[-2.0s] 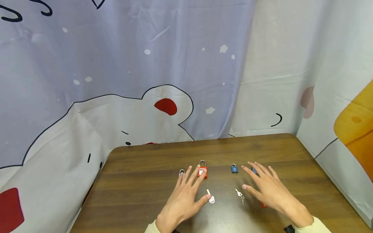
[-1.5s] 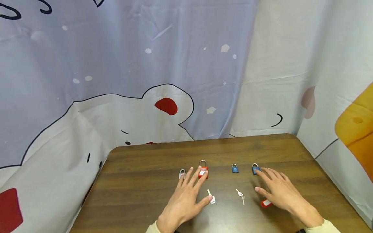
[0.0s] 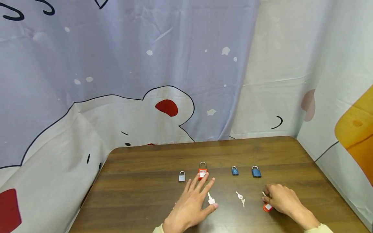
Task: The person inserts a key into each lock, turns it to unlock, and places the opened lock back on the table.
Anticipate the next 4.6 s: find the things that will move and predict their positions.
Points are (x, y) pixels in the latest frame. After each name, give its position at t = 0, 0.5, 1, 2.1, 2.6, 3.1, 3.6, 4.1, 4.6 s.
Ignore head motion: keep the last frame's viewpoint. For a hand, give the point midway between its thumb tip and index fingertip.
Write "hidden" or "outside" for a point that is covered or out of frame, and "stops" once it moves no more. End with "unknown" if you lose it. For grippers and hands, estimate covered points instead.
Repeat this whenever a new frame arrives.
key with red tag: (267, 203) (269, 205) (272, 207) (259, 189) (248, 181) (234, 179) (225, 181) (219, 184) (218, 183)
left hand: (214, 189) (219, 193) (221, 194) (222, 188) (219, 183) (215, 177) (213, 175) (209, 175) (206, 177)
right hand: (262, 196) (263, 198) (265, 200) (253, 180) (242, 174) (228, 173) (220, 175) (215, 178) (214, 172)

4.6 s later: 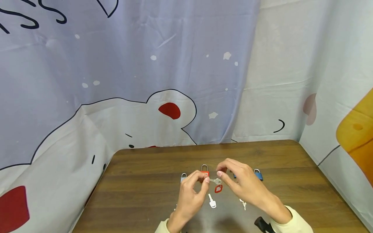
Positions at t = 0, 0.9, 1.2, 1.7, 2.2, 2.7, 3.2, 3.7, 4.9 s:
key with red tag: (218, 184) (217, 183) (219, 184) (236, 183) (263, 185) (275, 187) (281, 189) (284, 191) (287, 193)
left hand: (206, 178) (208, 179) (209, 177) (214, 173) (229, 170) (244, 167) (252, 161) (255, 164) (254, 172)
right hand: (214, 173) (214, 188) (219, 189) (236, 187) (259, 188) (271, 190) (277, 192) (280, 193) (282, 195)

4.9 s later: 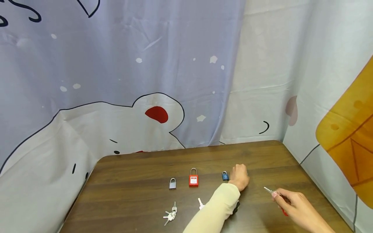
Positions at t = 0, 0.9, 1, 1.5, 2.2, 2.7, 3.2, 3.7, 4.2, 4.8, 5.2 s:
key with red tag: (273, 194) (276, 191) (275, 190) (271, 185) (253, 175) (234, 172) (220, 172) (210, 175) stops
larger blue padlock: hidden (250, 176) (250, 174) (246, 167) (231, 168) (217, 168) (206, 166) (193, 164) (192, 167) (197, 171) (199, 172)
left hand: (242, 173) (246, 174) (247, 172) (243, 163) (229, 163) (215, 162) (204, 160) (191, 157) (189, 159) (193, 163) (196, 164)
right hand: (269, 195) (271, 194) (271, 193) (267, 189) (249, 180) (231, 176) (217, 178) (207, 179) (204, 179) stops

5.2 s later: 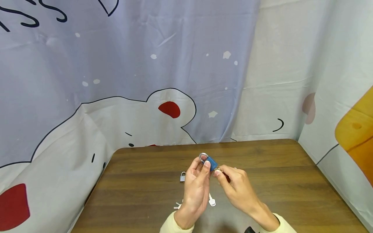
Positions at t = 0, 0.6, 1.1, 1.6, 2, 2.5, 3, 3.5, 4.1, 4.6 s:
key with red tag: (219, 170) (222, 182) (223, 183) (223, 183) (221, 183) (214, 175) (216, 184) (213, 190) (212, 189) hidden
larger blue padlock: (210, 162) (209, 164) (210, 165) (210, 164) (209, 164) (208, 163) (212, 168) (211, 172) (213, 174) (213, 175)
left hand: (206, 158) (210, 163) (210, 164) (210, 164) (209, 164) (208, 163) (213, 168) (213, 173) stops
right hand: (214, 174) (215, 174) (214, 176) (214, 176) (213, 176) (216, 167) (216, 158) (210, 168) (212, 168) (218, 169)

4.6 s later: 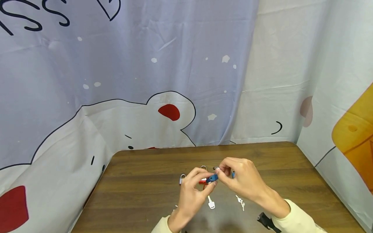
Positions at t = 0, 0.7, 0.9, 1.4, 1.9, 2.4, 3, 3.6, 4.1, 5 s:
key with red tag: hidden hidden hidden hidden hidden (218, 184) (239, 184) (251, 184) (258, 185) (258, 189)
larger blue padlock: (213, 177) (215, 178) (213, 178) (211, 178) (207, 176) (216, 170) (236, 168) (250, 169) (258, 171) (258, 176)
left hand: (212, 176) (209, 175) (208, 175) (207, 175) (207, 172) (219, 168) (238, 168) (249, 171) (256, 173) (254, 179)
right hand: (217, 171) (222, 175) (222, 177) (221, 176) (226, 168) (232, 178) (246, 184) (253, 188) (256, 189) (258, 192)

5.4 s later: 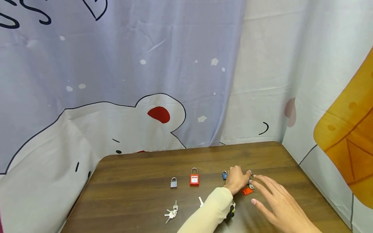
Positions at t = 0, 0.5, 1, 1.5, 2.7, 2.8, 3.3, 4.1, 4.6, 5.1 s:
left hand: (244, 173) (245, 168) (235, 163) (220, 163) (199, 177) (199, 179) (198, 184) (200, 190) stops
right hand: (247, 190) (250, 180) (244, 173) (237, 168) (227, 179) (227, 181) (227, 195) (229, 202) stops

